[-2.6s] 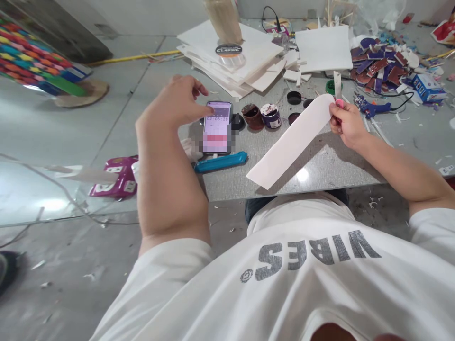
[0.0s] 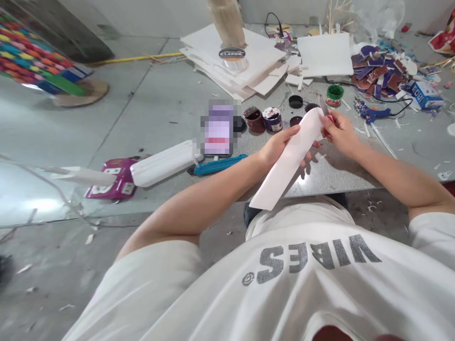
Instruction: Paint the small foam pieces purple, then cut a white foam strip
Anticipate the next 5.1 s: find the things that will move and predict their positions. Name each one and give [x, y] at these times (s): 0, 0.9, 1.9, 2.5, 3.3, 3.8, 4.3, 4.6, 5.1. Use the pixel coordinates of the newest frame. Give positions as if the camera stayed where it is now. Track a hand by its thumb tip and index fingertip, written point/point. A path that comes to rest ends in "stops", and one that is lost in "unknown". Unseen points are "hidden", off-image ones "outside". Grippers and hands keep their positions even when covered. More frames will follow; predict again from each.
white foam strip with rounded end: [289, 159] [288, 152] [290, 153] [291, 153] [293, 154] [291, 153] [289, 151] [288, 151] [284, 147]
pink utility knife: [328, 116] [318, 127] [317, 123] [316, 124] [317, 123] stops
left hand: [300, 125]/[317, 135] [296, 124]/[309, 123] [297, 128]/[304, 125] [297, 130]/[304, 125] [299, 134]/[301, 123] [301, 133]/[302, 122] [303, 127]/[297, 122] [303, 127]/[296, 122] [293, 121]/[288, 117]
right hand: [318, 113]/[325, 127] [317, 122]/[314, 132] [320, 123]/[311, 127] [320, 124]/[311, 125] unknown

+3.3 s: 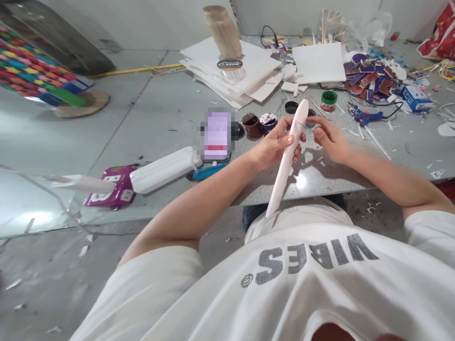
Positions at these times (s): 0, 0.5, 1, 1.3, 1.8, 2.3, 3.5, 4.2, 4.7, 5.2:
white foam strip with rounded end: [289, 156] [288, 156] [285, 154] [284, 154] [280, 150] [273, 148] [293, 145] [292, 138] [294, 137] [296, 136]
pink utility knife: [311, 127] [312, 126] [311, 128] [311, 128] [314, 127] [325, 113] [337, 110] [314, 127] stops
left hand: [294, 137]/[296, 126] [296, 136]/[298, 126] [298, 131]/[292, 126] [298, 130]/[291, 126] [287, 125]/[283, 121] [275, 115]/[291, 117] [290, 131]/[309, 133] [289, 129]/[302, 126] [294, 131]/[303, 125] [298, 137]/[304, 127]

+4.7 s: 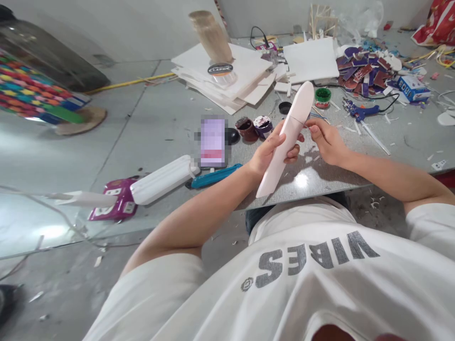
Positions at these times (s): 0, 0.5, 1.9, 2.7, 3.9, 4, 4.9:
white foam strip with rounded end: [287, 138] [289, 137] [269, 110] [301, 137] [297, 126] stops
pink utility knife: [308, 125] [309, 125] [319, 115] [336, 111] [312, 124] stops
left hand: [286, 132]/[297, 124] [291, 138]/[297, 127] [253, 119]/[278, 109] [293, 137]/[312, 136] [288, 135]/[300, 128] [288, 136]/[300, 127] [282, 129]/[296, 128]
right hand: [308, 124]/[303, 132] [310, 125]/[302, 129] [315, 112]/[314, 128] [324, 108]/[329, 124] [314, 125]/[303, 127] [313, 125]/[303, 128] [313, 124]/[300, 123]

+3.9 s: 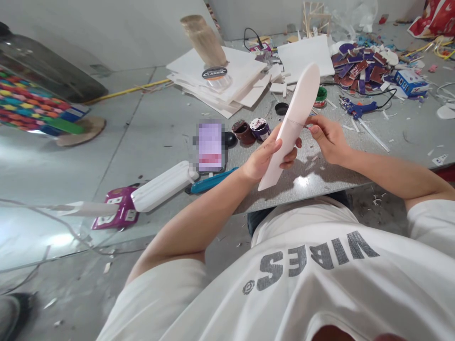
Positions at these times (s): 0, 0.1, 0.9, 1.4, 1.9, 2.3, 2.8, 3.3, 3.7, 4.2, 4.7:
white foam strip with rounded end: [292, 127] [292, 127] [292, 124] [281, 114] [285, 121] [295, 127] [295, 128] [295, 117] [294, 117] [295, 115] [294, 113]
pink utility knife: [308, 124] [308, 124] [305, 123] [303, 117] [326, 104] [328, 109] [331, 108] [312, 122] [308, 123] stops
left hand: [282, 137]/[296, 129] [283, 138]/[296, 128] [277, 131]/[292, 129] [264, 123]/[285, 125] [266, 120]/[297, 126] [277, 130]/[303, 127] [278, 131]/[303, 129] [281, 130]/[299, 126] [283, 132]/[295, 128] stops
right hand: [309, 125]/[299, 128] [309, 125]/[299, 128] [309, 124]/[296, 123] [312, 117]/[301, 118] [307, 103]/[312, 117] [306, 114]/[325, 127] [308, 107]/[323, 125] [313, 115]/[302, 126] [306, 119]/[300, 123] [306, 121]/[299, 120] [307, 119]/[297, 119]

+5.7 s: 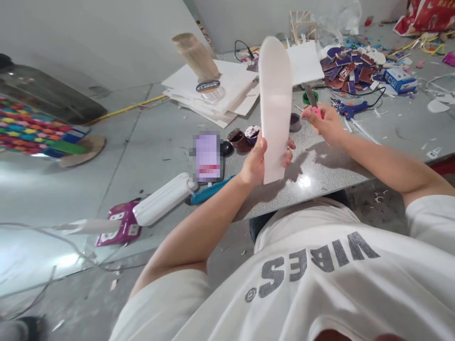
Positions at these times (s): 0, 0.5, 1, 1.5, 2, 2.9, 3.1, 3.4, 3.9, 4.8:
white foam strip with rounded end: [276, 109] [293, 123] [290, 107] [290, 108] [290, 105] [261, 89] [290, 110] [294, 126] [294, 122] [303, 151]
pink utility knife: [315, 107] [315, 113] [304, 122] [299, 125] [298, 123] [314, 104] [317, 106] [316, 112] [314, 114] [301, 130]
left hand: [261, 136]/[286, 137] [280, 146]/[298, 137] [274, 138]/[292, 136] [276, 138]/[288, 136] [276, 138]/[288, 136] [248, 126]/[279, 136] [271, 137]/[295, 141] [280, 145]/[299, 140] [281, 145]/[302, 146] [267, 129]/[268, 126]
right hand: [301, 105]/[307, 121] [298, 117]/[315, 129] [305, 117]/[299, 129] [296, 123]/[296, 129] [297, 121]/[294, 129] [310, 94]/[310, 115] [300, 107]/[308, 121] [294, 116]/[320, 126] [293, 120]/[317, 130] [293, 148]/[305, 145]

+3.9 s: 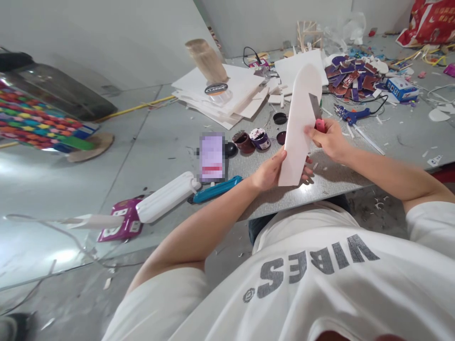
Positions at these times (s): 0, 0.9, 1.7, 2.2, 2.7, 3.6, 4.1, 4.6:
white foam strip with rounded end: [299, 126] [306, 155] [309, 158] [308, 157] [303, 154] [299, 149] [297, 151] [292, 144]
pink utility knife: [318, 119] [305, 134] [305, 136] [309, 131] [313, 132] [312, 126] [309, 139] [307, 135]
left hand: [285, 148]/[306, 150] [272, 132]/[273, 129] [282, 140]/[283, 130] [284, 144]/[279, 127] [279, 143]/[286, 130] [287, 156]/[273, 119] [286, 152]/[282, 124] [260, 132]/[237, 109]
right hand: [298, 124]/[321, 135] [297, 151]/[308, 149] [298, 151]/[300, 147] [292, 149]/[302, 145] [300, 152]/[305, 147] [294, 150]/[302, 144] [298, 158]/[307, 153] [300, 155]/[310, 145]

